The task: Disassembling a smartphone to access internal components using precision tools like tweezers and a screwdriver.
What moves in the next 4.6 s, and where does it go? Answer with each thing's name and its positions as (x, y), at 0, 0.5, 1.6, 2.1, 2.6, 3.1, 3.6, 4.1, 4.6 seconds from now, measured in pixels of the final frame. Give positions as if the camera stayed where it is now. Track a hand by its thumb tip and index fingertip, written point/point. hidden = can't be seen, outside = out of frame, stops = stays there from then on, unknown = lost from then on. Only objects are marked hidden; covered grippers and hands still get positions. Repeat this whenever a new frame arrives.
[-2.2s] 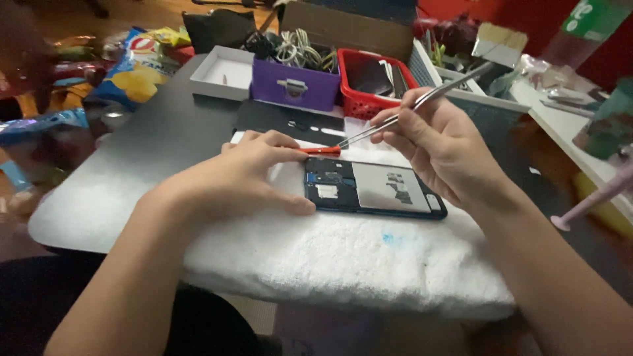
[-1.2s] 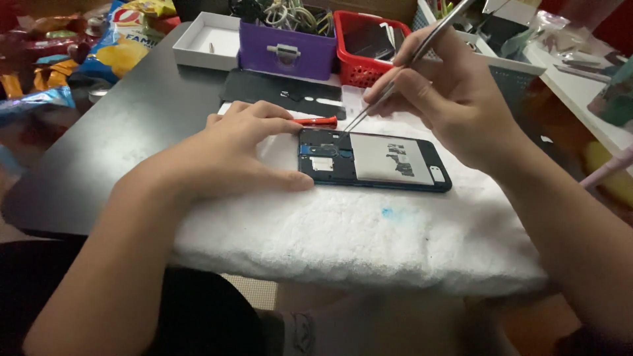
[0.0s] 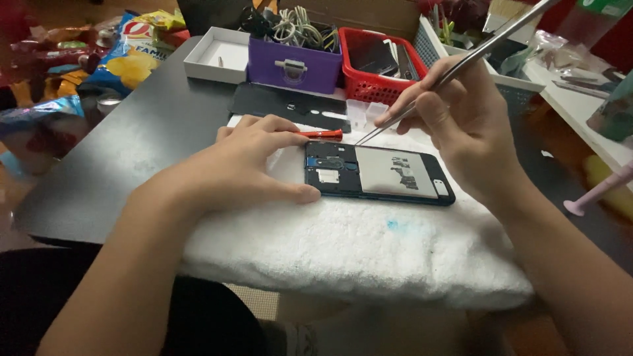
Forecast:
metal tweezers: (447, 75) (418, 92) (411, 89) (437, 178) (429, 186) stops
left hand: (315, 198)/(309, 151) (314, 199)/(309, 149) (312, 199)/(309, 150) (314, 200)/(308, 146) (304, 199)/(310, 153) (302, 176)/(309, 152) (312, 181)/(309, 151) stops
right hand: (419, 99)/(422, 89) (394, 113)/(396, 107) (388, 111)/(392, 101) (388, 177)/(410, 192) (379, 189)/(402, 197) (379, 190)/(408, 202) (376, 192)/(406, 204) (378, 193)/(408, 203) (379, 191)/(400, 201)

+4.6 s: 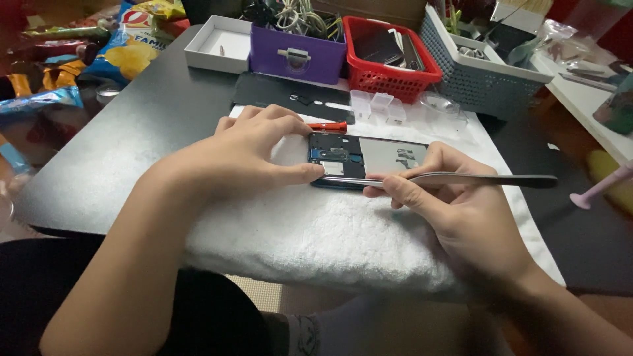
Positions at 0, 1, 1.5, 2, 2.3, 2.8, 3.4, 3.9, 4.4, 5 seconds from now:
metal tweezers: (437, 178) (437, 175) (439, 175) (438, 174) (441, 172) (451, 168) (449, 162) (440, 166) stops
left hand: (318, 172)/(313, 140) (318, 170)/(313, 141) (320, 171)/(313, 142) (320, 172)/(314, 139) (319, 170)/(313, 139) (322, 171)/(315, 138) (292, 146)/(310, 138) (304, 157)/(309, 139) (306, 158)/(311, 138) (306, 167)/(310, 137)
right hand: (384, 182)/(406, 192) (390, 175)/(414, 188) (392, 177)/(415, 186) (391, 174)/(411, 187) (394, 173)/(409, 185) (406, 167)/(422, 177) (401, 163)/(402, 173) (392, 171)/(402, 180) stops

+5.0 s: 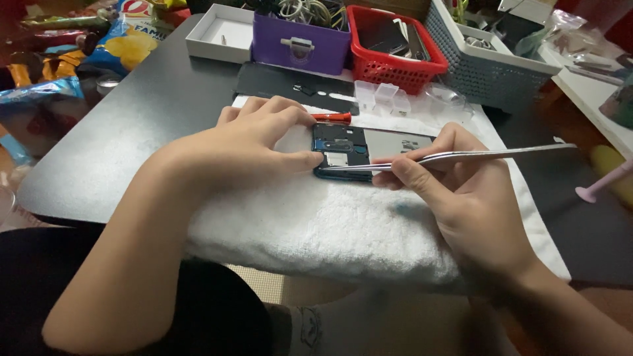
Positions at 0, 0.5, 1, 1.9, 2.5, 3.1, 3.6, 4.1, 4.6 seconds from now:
metal tweezers: (446, 156) (523, 105) (536, 49) (547, 52) (554, 45) (556, 46) (548, 41) (536, 44) (540, 45)
right hand: (396, 163)/(411, 167) (479, 89)/(468, 107) (526, 43)/(532, 43) (518, 55)/(563, 18) (526, 46)/(567, 15) (529, 49)/(564, 23) (500, 57)/(526, 42) (494, 63)/(518, 47) (496, 63)/(516, 46)

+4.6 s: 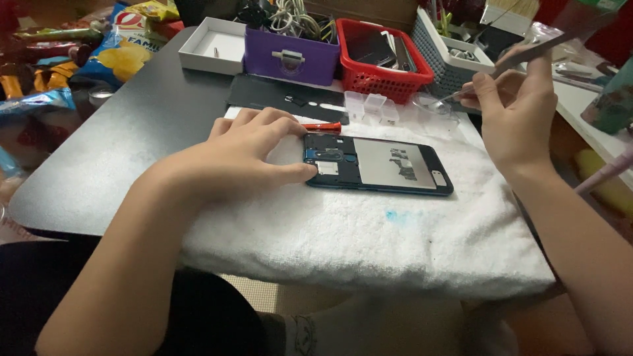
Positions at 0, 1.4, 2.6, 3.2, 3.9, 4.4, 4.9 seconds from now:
metal tweezers: (519, 57) (511, 63) (526, 68) (529, 56) (511, 58) (516, 55) (512, 88)
right hand: (479, 74)/(497, 59) (478, 73)/(496, 60) (507, 67)/(499, 66) (509, 63)/(507, 59) (479, 75)/(478, 73) (484, 71)/(483, 70) (487, 84)/(483, 86)

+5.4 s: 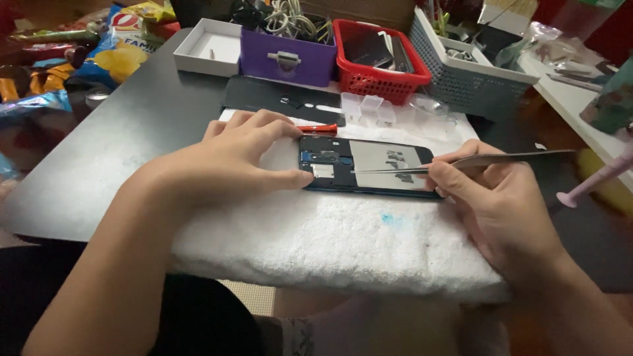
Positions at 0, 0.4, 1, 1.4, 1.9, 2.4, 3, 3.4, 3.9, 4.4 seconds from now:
metal tweezers: (463, 163) (467, 168) (467, 167) (479, 161) (544, 100) (485, 167) (482, 164) (478, 160) stops
red precision screwdriver: (307, 130) (307, 130) (307, 130) (307, 130) (289, 136) (290, 94) (374, 39) (375, 76) (360, 83) (351, 75)
left hand: (305, 178)/(304, 139) (305, 179)/(303, 145) (306, 179)/(304, 147) (304, 172)/(300, 147) (269, 136)/(281, 141) (267, 104)/(281, 106) (333, 129)/(301, 76) (327, 196)/(312, 130) (327, 194)/(311, 138) (328, 195)/(314, 139)
right hand: (433, 165)/(434, 170) (435, 174)/(440, 181) (435, 172)/(436, 175) (442, 166)/(448, 173) (522, 111)/(521, 133) (472, 153)/(486, 190) (419, 5)/(388, 7) (380, 49)/(407, 28) (353, 66)/(384, 39) (321, 78)/(362, 31)

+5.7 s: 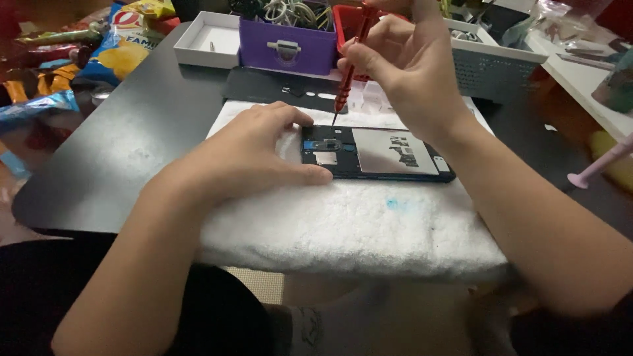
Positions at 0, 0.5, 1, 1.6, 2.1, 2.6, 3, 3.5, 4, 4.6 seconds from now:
red precision screwdriver: (353, 59) (350, 60) (349, 59) (349, 60) (348, 58) (348, 59) (346, 61) (340, 60) (361, 54) (351, 70)
left hand: (328, 179)/(317, 127) (328, 179)/(314, 126) (327, 178)/(313, 125) (328, 176)/(316, 126) (329, 178)/(316, 126) (328, 179)/(316, 128) (329, 178)/(316, 127) (330, 178)/(315, 127) (331, 180)/(305, 117) (301, 181)/(303, 135)
right hand: (346, 52)/outside (351, 55)/outside (352, 59)/(360, 7) (346, 56)/(365, 9) (348, 56)/(359, 9) (349, 60)/(362, 8) (348, 62)/(360, 9) (326, 62)/(355, 9) (357, 40)/outside (346, 64)/(379, 19)

